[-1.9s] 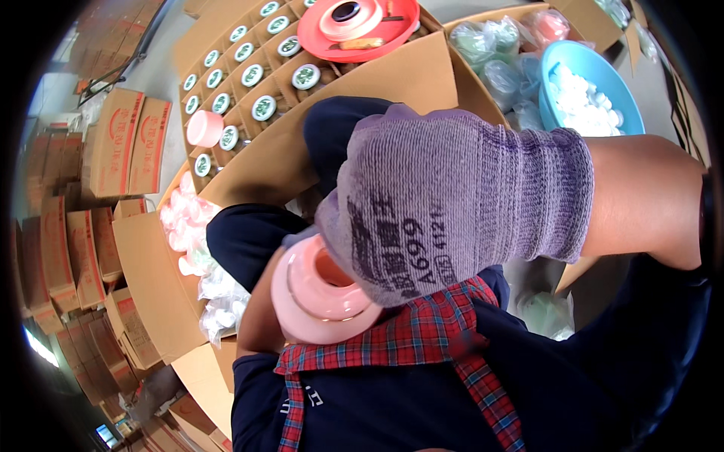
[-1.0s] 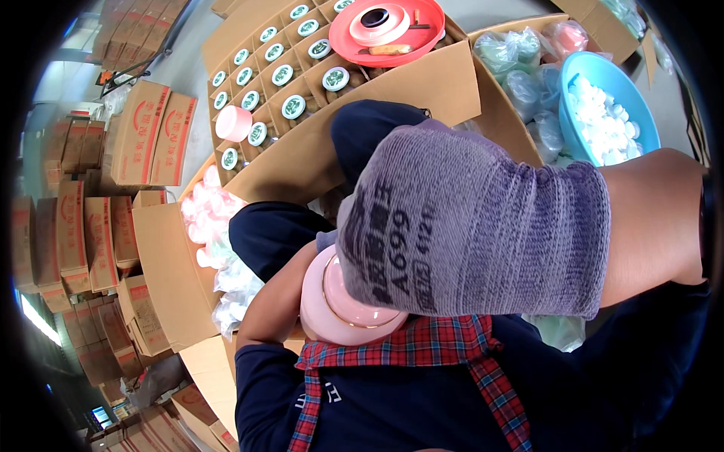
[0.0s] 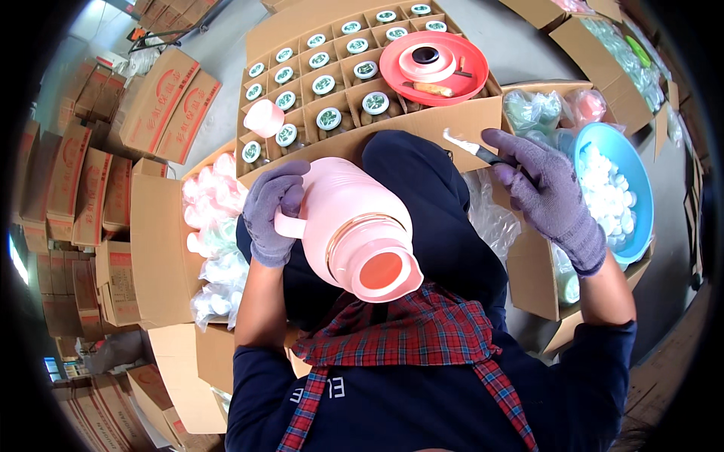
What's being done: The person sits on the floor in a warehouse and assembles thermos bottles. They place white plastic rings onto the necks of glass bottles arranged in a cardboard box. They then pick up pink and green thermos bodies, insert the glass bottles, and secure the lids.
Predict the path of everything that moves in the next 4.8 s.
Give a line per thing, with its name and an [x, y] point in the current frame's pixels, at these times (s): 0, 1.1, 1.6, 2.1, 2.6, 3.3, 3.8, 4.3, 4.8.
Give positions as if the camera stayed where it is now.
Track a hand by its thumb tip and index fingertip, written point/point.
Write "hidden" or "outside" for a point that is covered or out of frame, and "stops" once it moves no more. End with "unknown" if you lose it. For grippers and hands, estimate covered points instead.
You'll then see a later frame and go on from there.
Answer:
pink thermos body: [351, 224] [364, 226] [364, 226] [364, 226] [364, 226] [435, 244] [461, 242] [417, 203] [365, 229]
dark-handled knife: [477, 150] hidden [460, 72] stops
silvered glass liner bottle: [329, 121] [329, 121] [329, 121] [288, 114] [375, 99] [409, 171] [439, 251] [393, 227] [351, 204]
left hand: [301, 185]/[297, 181] [315, 255]/[318, 238] [281, 199]/[275, 179] [314, 140]/[245, 111] [298, 194]/[278, 154] [375, 296]/[351, 232] [439, 311]/[398, 209] [384, 267]/[326, 198] [320, 227]/[321, 194]
right hand: [503, 173]/[491, 141] [444, 76]/[444, 53] [334, 125]/[324, 102] [290, 112]/[270, 77] [420, 67]/[410, 49] [494, 253]/[486, 229] [455, 235]/[445, 197] [516, 192]/[478, 168] [331, 125]/[328, 115]

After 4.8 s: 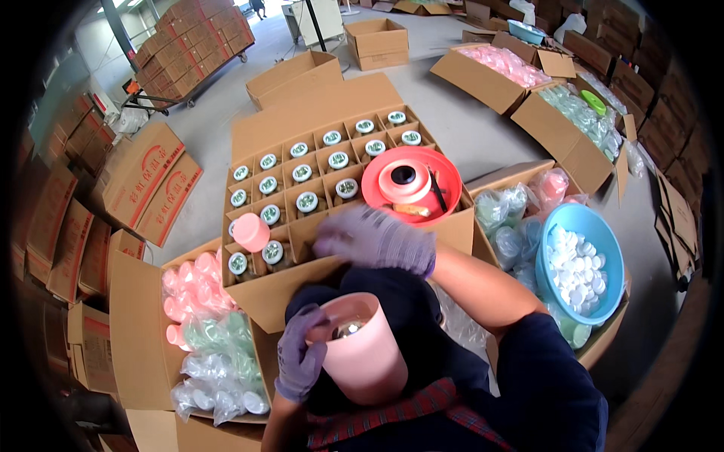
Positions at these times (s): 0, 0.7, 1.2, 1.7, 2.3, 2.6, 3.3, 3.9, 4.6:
pink thermos body: [362, 350] [361, 347] [361, 347] [361, 347] [358, 349] [358, 351] [356, 354] [357, 354] [396, 378]
pink thermos base with black screw plug: [404, 180] [328, 224] [309, 241] [338, 294] [345, 313] [341, 315] [353, 310] [357, 309] [430, 368]
left hand: [319, 345]/[318, 316] [338, 227]/[325, 202] [309, 268]/[302, 236] [327, 330]/[330, 283] [320, 328]/[335, 310] [297, 317]/[304, 291] [317, 307]/[316, 283] [330, 309]/[347, 290] [381, 398]/[369, 379]
right hand: [328, 253]/[324, 240] [334, 222]/[331, 201] [322, 271]/[298, 242] [369, 267]/[355, 253] [383, 307]/[366, 307] [388, 359]/[368, 315] [371, 358]/[356, 305] [370, 316]/[352, 285] [445, 378]/[424, 360]

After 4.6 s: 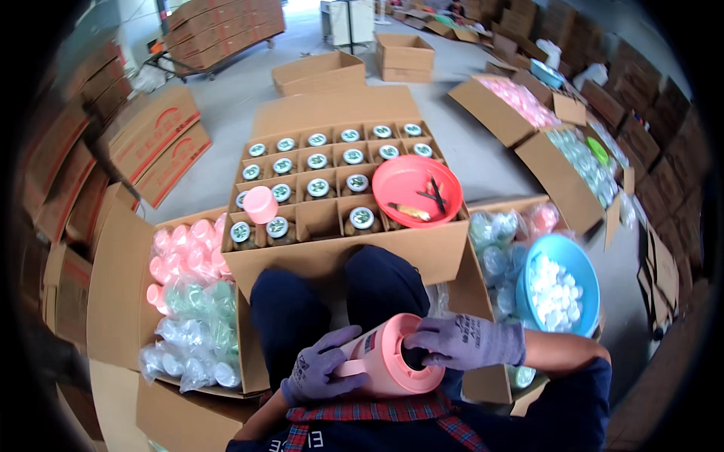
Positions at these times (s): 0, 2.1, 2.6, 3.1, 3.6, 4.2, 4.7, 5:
pink thermos body: [379, 359] [344, 366] [350, 371] [357, 376] [360, 368] [345, 349] [326, 319] [325, 318]
pink thermos base with black screw plug: [412, 353] [380, 363] [389, 373] [400, 376] [393, 367] [360, 322] [314, 278] [289, 282]
two-pronged metal wrench: [430, 193] [401, 359] [398, 373] [401, 383] [395, 362] [418, 343] [442, 197] [442, 197]
left hand: [363, 376]/[354, 356] [332, 349]/[329, 341] [346, 353]/[346, 343] [357, 359]/[375, 335] [353, 386]/[332, 371] [329, 348]/[321, 333] [306, 346]/[309, 333] [310, 348]/[298, 342]
right hand: [426, 362]/[407, 342] [428, 365]/[411, 358] [429, 384]/[418, 379] [424, 385]/[407, 377] [411, 362]/[405, 349] [436, 318]/[430, 311] [303, 209]/[294, 179] [264, 215]/[251, 189]

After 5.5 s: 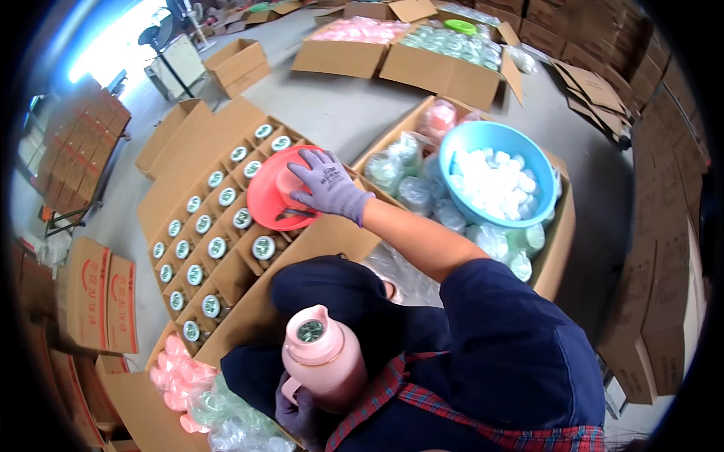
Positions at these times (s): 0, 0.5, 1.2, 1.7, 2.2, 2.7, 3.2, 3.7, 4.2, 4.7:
pink thermos body: [325, 362] [332, 352] [343, 359] [342, 353] [342, 359] [332, 348] [327, 366] stops
silvered glass liner bottle: [310, 331] [317, 316] hidden hidden hidden hidden hidden hidden hidden hidden
pink cup lid: [294, 184] [310, 178] [310, 178] [304, 183] [319, 315] [302, 286] [279, 325] [274, 320] stops
white thermos stopper: hidden hidden [309, 325] [326, 310] hidden hidden hidden hidden hidden hidden
clear plastic bag: [405, 275] [405, 275] [405, 275] [405, 275] hidden hidden hidden [394, 250] [402, 265] [296, 277]
left hand: [297, 387]/[298, 376] [297, 378]/[298, 366] [308, 381]/[302, 363] [302, 378]/[297, 360] [311, 381]/[305, 366] [374, 375]/[344, 358] [270, 399]/[256, 400] [289, 429]/[282, 433] [290, 432]/[280, 436] [285, 349]/[215, 306]
right hand: [306, 192]/[304, 164] [502, 179]/[500, 163] [331, 328]/[306, 311] [296, 236]/[281, 209] [329, 340]/[289, 303] [301, 303]/[286, 282] [290, 320]/[272, 303] [388, 267]/[388, 253] [426, 277]/[427, 254] [278, 220]/[262, 208]

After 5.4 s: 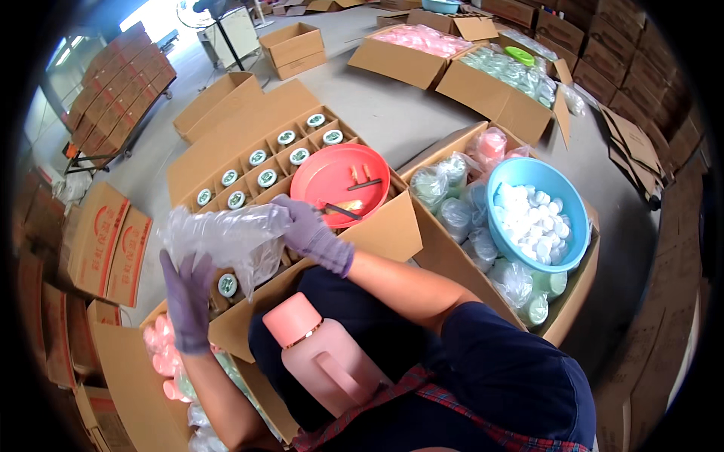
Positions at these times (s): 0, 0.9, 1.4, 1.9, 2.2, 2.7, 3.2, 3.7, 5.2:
pink thermos body: [334, 364] [334, 364] [327, 368] [334, 383] [357, 360] [451, 274] [474, 210] [511, 160] [484, 152]
pink thermos base with black screw plug: hidden hidden hidden hidden hidden [405, 275] [433, 207] hidden hidden
pink cup lid: [292, 319] [292, 319] [288, 331] [289, 334] [329, 301] [515, 268] [528, 205] [561, 175] [488, 140]
clear plastic bag: [226, 240] [277, 322] [300, 351] [310, 370] [360, 337] [455, 284] [479, 214] [515, 168] [485, 151]
left hand: [183, 272]/[176, 242] [263, 353]/[246, 337] [309, 396]/[286, 389] [342, 433]/[351, 421] [346, 427]/[358, 419] [376, 357]/[388, 340] [360, 337]/[368, 329] [300, 311]/[303, 298] [320, 314]/[321, 301]
right hand: [267, 226]/[264, 218] [342, 317]/[332, 306] [398, 400]/[388, 396] [339, 381]/[320, 341] [390, 341]/[377, 306] [465, 302]/[460, 307] [492, 228]/[494, 224] [521, 176]/[524, 177] [438, 171]/[445, 171]

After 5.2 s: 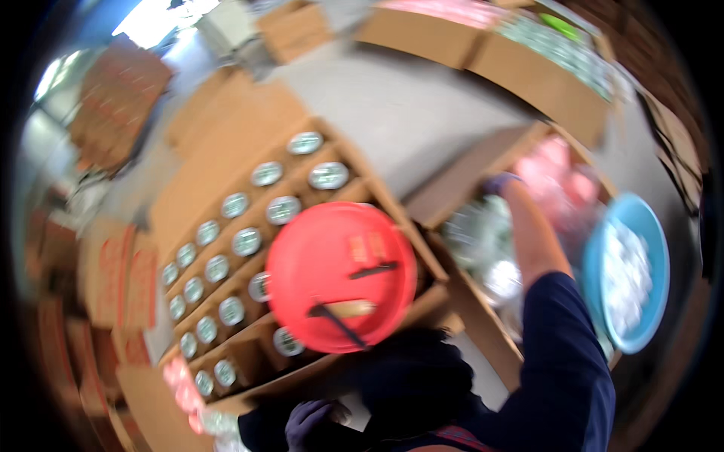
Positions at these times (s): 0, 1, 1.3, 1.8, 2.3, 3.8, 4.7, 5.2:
green thermos body: hidden [492, 206] [511, 217] [525, 260] outside outside outside outside
clear plastic bag: hidden [493, 206] [512, 213] [513, 237] outside [423, 398] stops
green thermos base with black screw plug: hidden hidden hidden [479, 239] outside outside [243, 427] [219, 383]
left hand: [329, 420]/[328, 409] [335, 421]/[336, 407] [336, 431]/[336, 418] [324, 447]/[319, 437] outside outside/[244, 448] outside/[228, 412] [231, 403]/[218, 379]
right hand: [480, 190]/[487, 187] [495, 188]/[506, 174] [513, 181]/[517, 178] [542, 293]/[554, 278] outside outside/[292, 444] [227, 394]/[233, 384] [237, 394]/[221, 358]

